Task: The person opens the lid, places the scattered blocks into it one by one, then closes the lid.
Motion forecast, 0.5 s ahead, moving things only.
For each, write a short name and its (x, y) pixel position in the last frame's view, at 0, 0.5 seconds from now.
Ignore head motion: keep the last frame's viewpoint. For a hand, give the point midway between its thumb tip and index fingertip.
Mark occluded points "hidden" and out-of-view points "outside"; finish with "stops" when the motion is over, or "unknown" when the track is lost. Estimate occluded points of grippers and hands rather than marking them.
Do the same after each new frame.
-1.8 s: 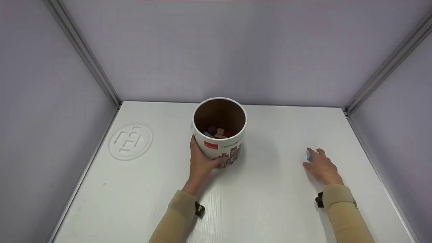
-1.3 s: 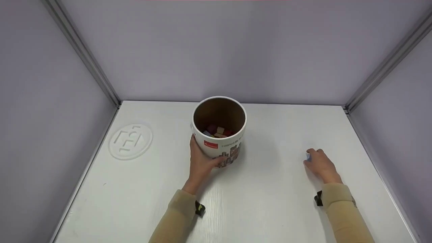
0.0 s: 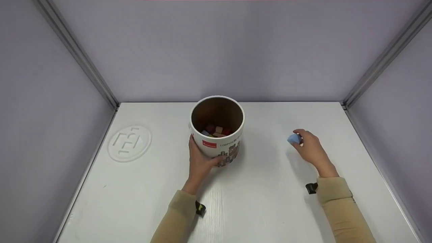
light blue cube: (294, 139) (268, 121)
right hand: (293, 138) (268, 121)

